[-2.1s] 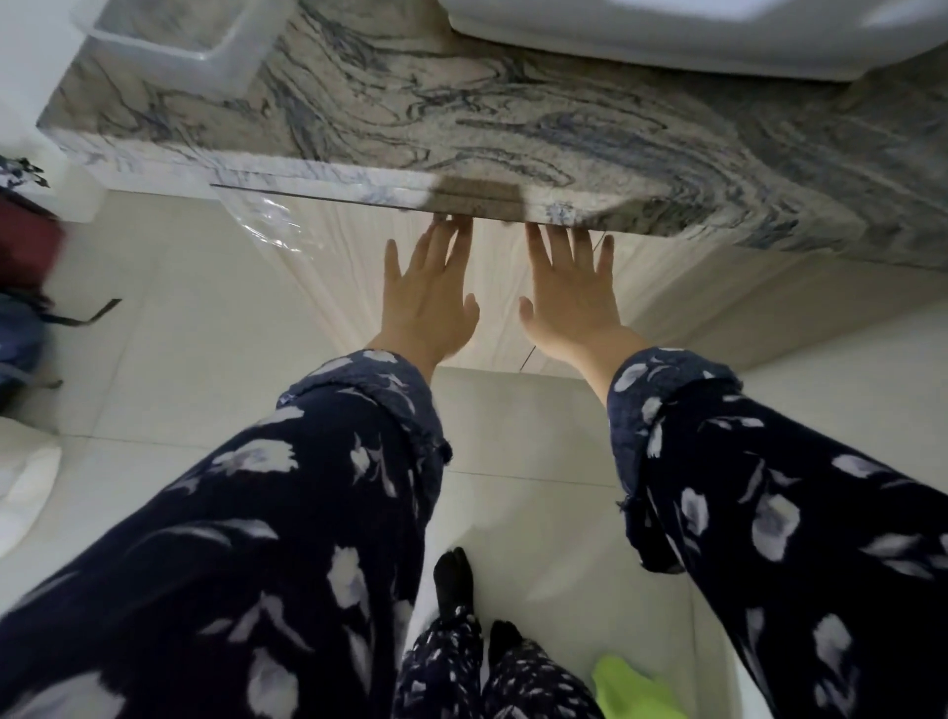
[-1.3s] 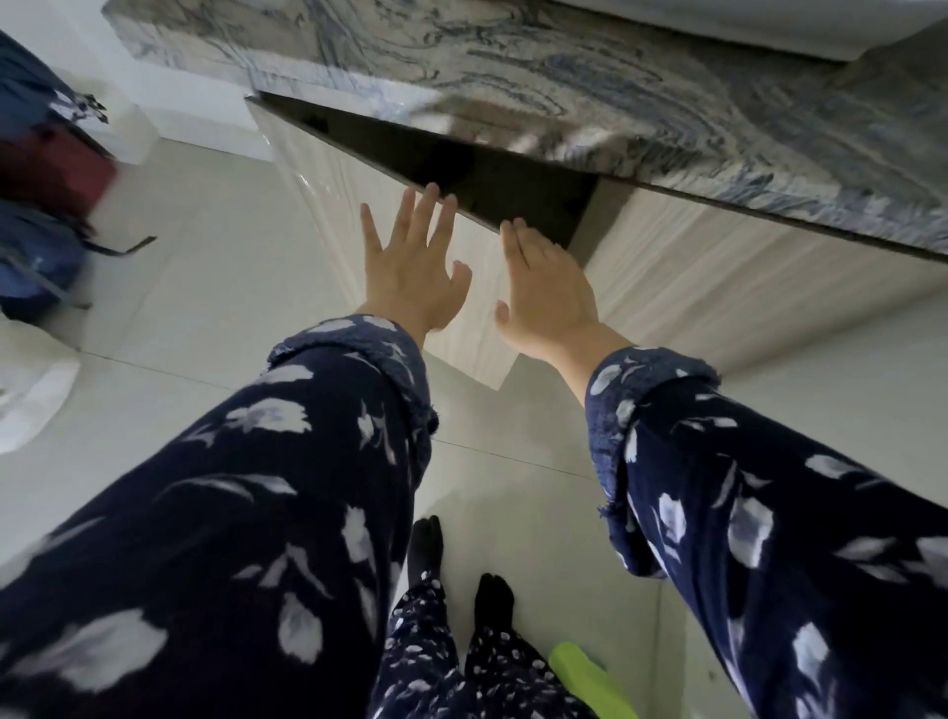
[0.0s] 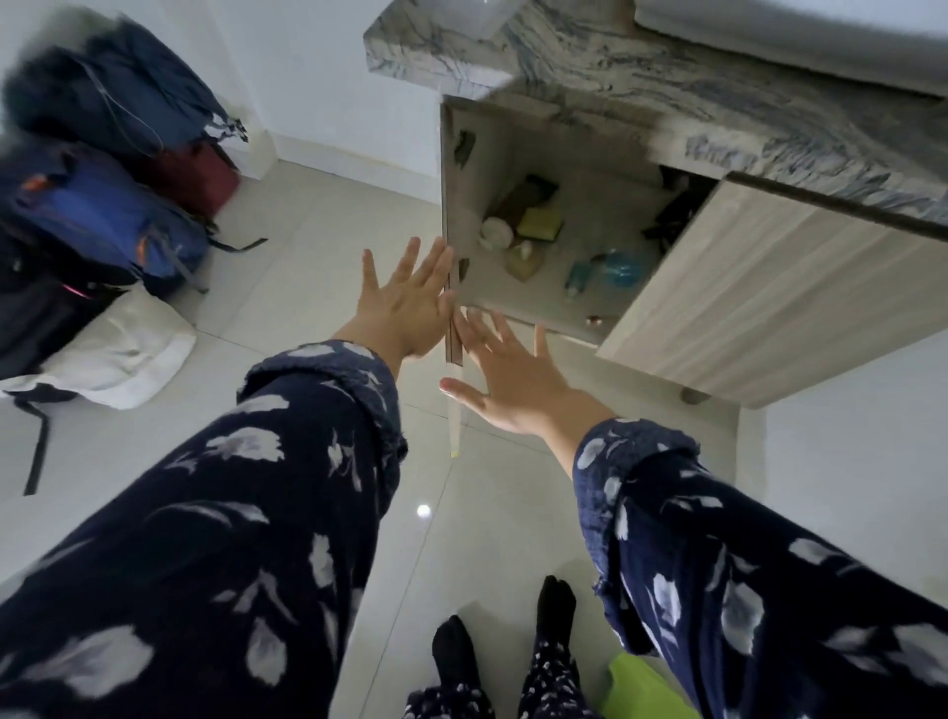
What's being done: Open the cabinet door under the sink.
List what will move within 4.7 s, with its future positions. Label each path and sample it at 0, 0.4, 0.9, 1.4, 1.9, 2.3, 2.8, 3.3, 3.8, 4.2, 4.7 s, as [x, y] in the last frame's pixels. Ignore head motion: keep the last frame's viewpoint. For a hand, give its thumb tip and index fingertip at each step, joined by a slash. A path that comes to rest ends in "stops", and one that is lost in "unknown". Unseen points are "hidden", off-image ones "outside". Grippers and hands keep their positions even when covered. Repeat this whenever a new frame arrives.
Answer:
left wooden cabinet door: [450, 282] [410, 273] [408, 256] [370, 287] stops
right wooden cabinet door: [770, 297] [770, 297] [770, 297] [770, 297] [770, 297] [806, 308] [824, 346] [819, 387] [859, 407] [867, 405] [876, 421]
left hand: [454, 285]/[450, 242] [362, 284]/[364, 238] [369, 326]/[334, 255] [558, 286]/[551, 266] [690, 241]/[686, 201] [708, 224]/[697, 214] [724, 323]/[725, 312] [813, 457]/[842, 420] outside outside [946, 515]/[938, 495]
right hand: [441, 379]/[460, 307] [379, 364]/[380, 302] [432, 319]/[435, 273] [599, 287]/[597, 244] [725, 240]/[745, 182] [732, 242]/[745, 187] [744, 286]/[766, 279] [850, 423]/[907, 377] outside outside outside

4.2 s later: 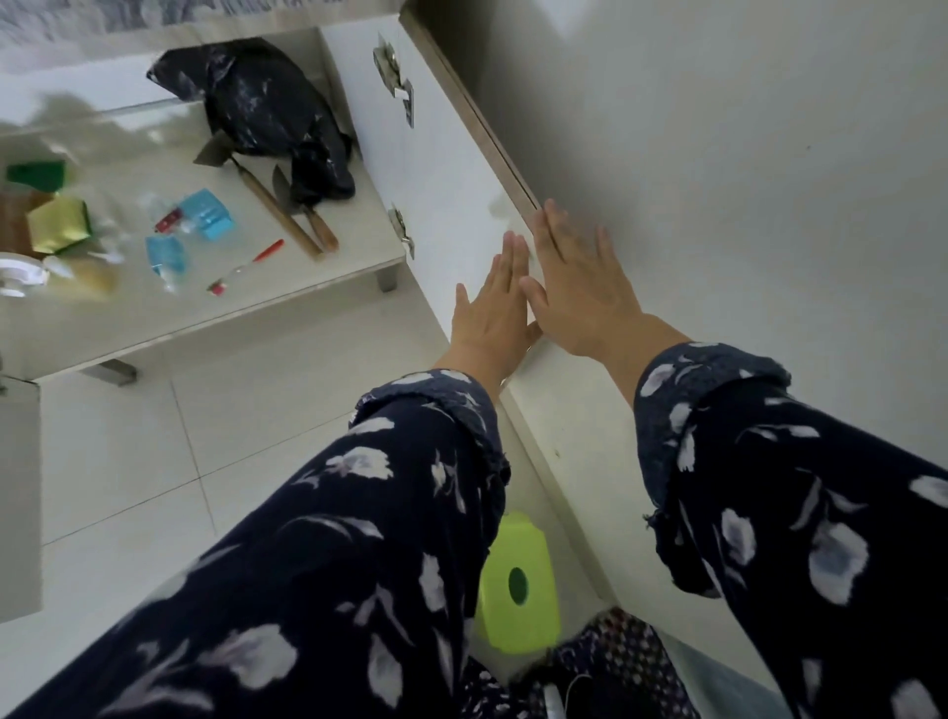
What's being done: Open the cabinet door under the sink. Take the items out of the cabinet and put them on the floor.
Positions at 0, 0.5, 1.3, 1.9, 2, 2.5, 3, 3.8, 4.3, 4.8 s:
right wooden cabinet door: [467, 208] [485, 214] [514, 194] [514, 194] [514, 194] hidden hidden hidden hidden hidden
red toothbrush: [247, 265] [247, 265] [247, 265] [247, 265] [247, 265] [247, 265] [244, 271] [179, 270] [121, 399] [195, 457]
red and white toothpaste tube: [169, 221] [169, 221] [169, 221] [169, 221] [169, 221] [169, 221] [165, 223] [107, 244] [59, 426] [162, 500]
left hand: [550, 317]/[517, 237] [432, 302]/[437, 282] [154, 365]/[170, 361] [7, 301]/[36, 293] [20, 296]/[49, 288] [155, 306]/[160, 297] [160, 240]/[153, 231] [88, 264]/[84, 254] [68, 447]/[58, 443] [174, 508]/[163, 510]
right hand: [525, 272]/[542, 206] [563, 285]/[556, 247] [219, 340]/[232, 338] [105, 284]/[103, 289] [127, 279]/[121, 285] [212, 276]/[196, 281] [241, 264]/[233, 263] [185, 265]/[175, 268] [127, 387]/[120, 396] [188, 452]/[181, 460]

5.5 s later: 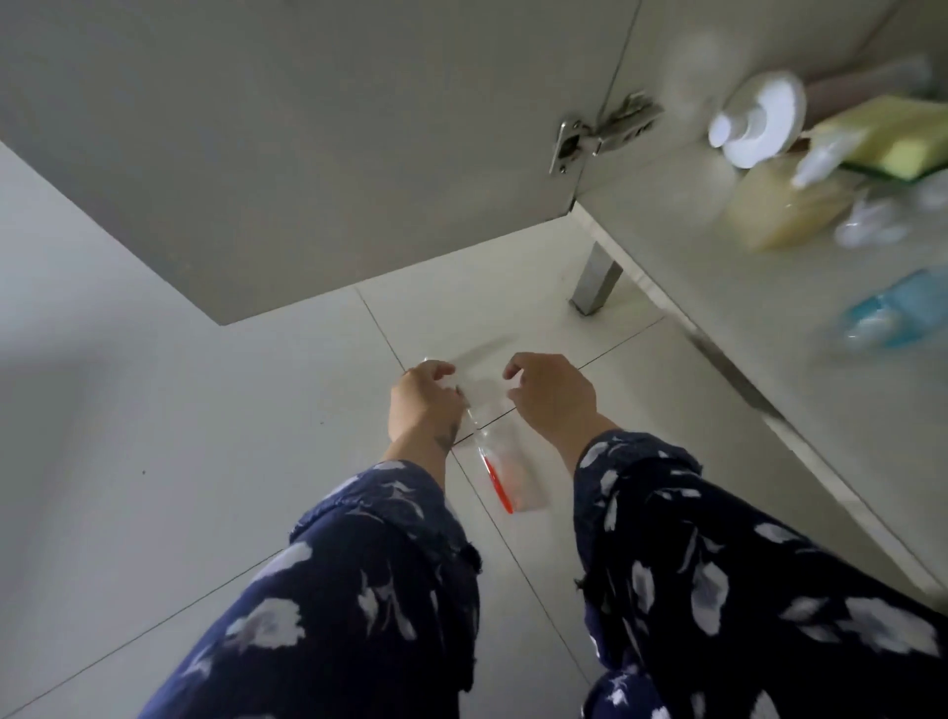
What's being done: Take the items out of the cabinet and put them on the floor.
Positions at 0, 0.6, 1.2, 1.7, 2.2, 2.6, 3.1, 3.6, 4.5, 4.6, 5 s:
small blue pump bottle: [899, 311] [899, 311] [928, 307] [839, 242] [468, 286] [331, 415] [346, 436] [339, 429] stops
wide blue pump bottle: outside outside outside outside [566, 283] [393, 390] [368, 405] [374, 400] stops
left hand: [441, 386]/[449, 364] [853, 280]/[850, 251] [937, 327]/[935, 278] [876, 252]/[846, 206] [482, 298]/[457, 271] [337, 412]/[289, 375] [340, 424]/[315, 407] [354, 380]/[327, 363] [785, 240]/[760, 189] [795, 235]/[767, 168] [815, 217]/[788, 146]
right hand: [521, 385]/[506, 376] outside/[928, 276] outside [945, 326]/outside [541, 298]/[575, 217] [386, 404]/[412, 351] [362, 430]/[383, 378] [401, 410]/[399, 349] [936, 207]/[919, 189] outside outside

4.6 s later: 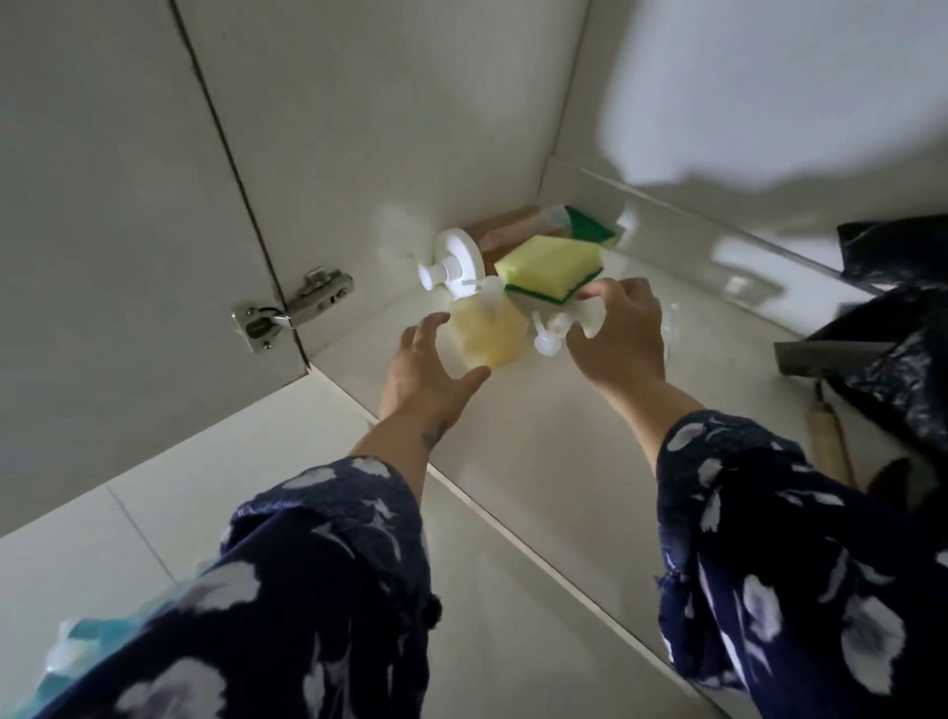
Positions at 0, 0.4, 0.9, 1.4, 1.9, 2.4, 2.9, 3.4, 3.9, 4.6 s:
yellow pump bottle: [487, 328] [490, 323] [487, 329] [464, 350] [274, 421] outside outside outside outside hidden
clear pump bottle: [664, 323] [663, 324] [646, 326] [618, 340] [405, 379] [93, 603] outside outside outside hidden
left hand: [485, 364]/[449, 312] [505, 341]/[468, 289] [504, 349]/[465, 303] [489, 364]/[439, 319] [305, 440]/[222, 382] outside outside outside outside [158, 509]/[144, 481]
right hand: [581, 322]/[581, 296] [622, 348]/[631, 316] [646, 345]/[651, 324] [643, 321]/[649, 293] [402, 319]/[387, 320] [95, 551]/[71, 569] outside outside outside [246, 441]/[218, 433]

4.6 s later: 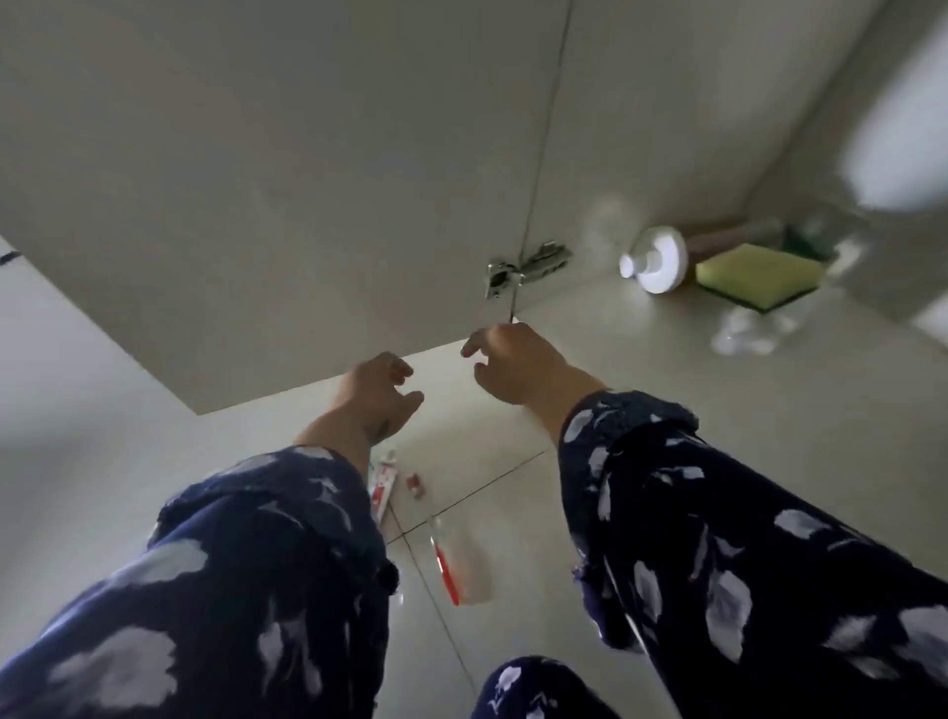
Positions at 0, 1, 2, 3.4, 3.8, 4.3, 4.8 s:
large orange pump bottle: [704, 246] [697, 255] [609, 266] [70, 503] [95, 527] [125, 526] [125, 526]
left hand: [420, 392]/[409, 371] [676, 329]/[638, 278] [645, 287]/[574, 223] [97, 522]/[19, 499] [123, 540]/[49, 519] [73, 518]/[51, 469] [517, 345]/[513, 320]
right hand: [484, 362]/[460, 352] [685, 284]/[667, 225] [588, 220]/[654, 166] [21, 538]/[87, 439] [55, 563]/[110, 461] [173, 496]/[171, 435] [571, 327]/[569, 299]

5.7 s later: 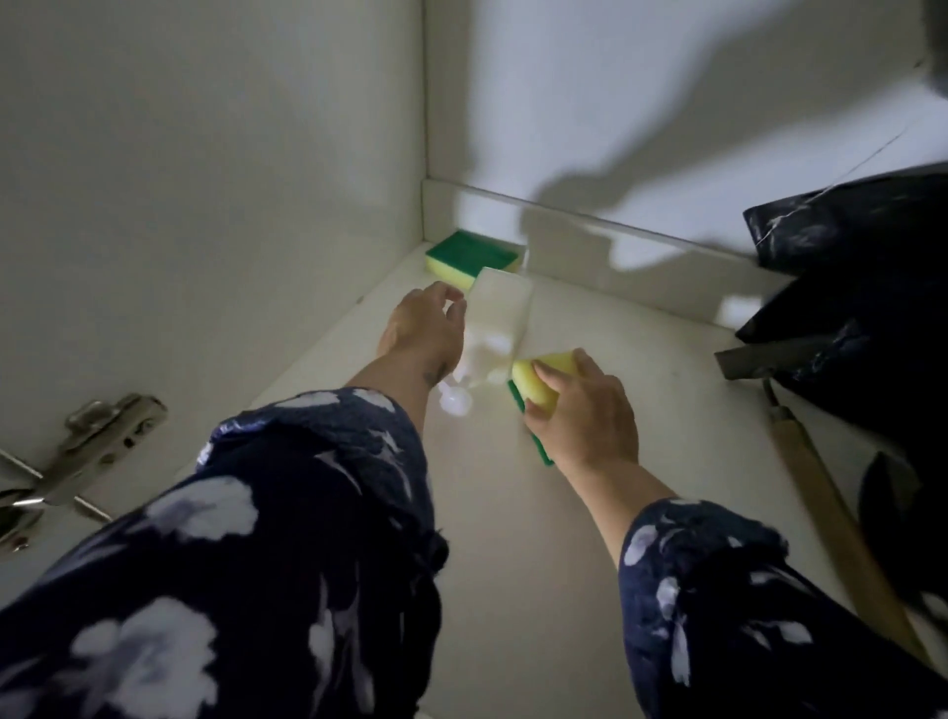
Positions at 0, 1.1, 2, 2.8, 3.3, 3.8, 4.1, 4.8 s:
yellow and green sponge: [548, 393] [544, 359] [546, 342] [180, 486] hidden hidden outside hidden
yellow and green sponge: [471, 258] [472, 247] [437, 281] outside hidden hidden hidden hidden
left hand: [457, 294]/[457, 291] [455, 283]/[461, 282] [398, 273]/[412, 269] outside/[13, 434] unknown
right hand: [526, 396]/[533, 357] [534, 360]/[543, 328] [539, 339]/[545, 321] [203, 459]/[195, 398] unknown

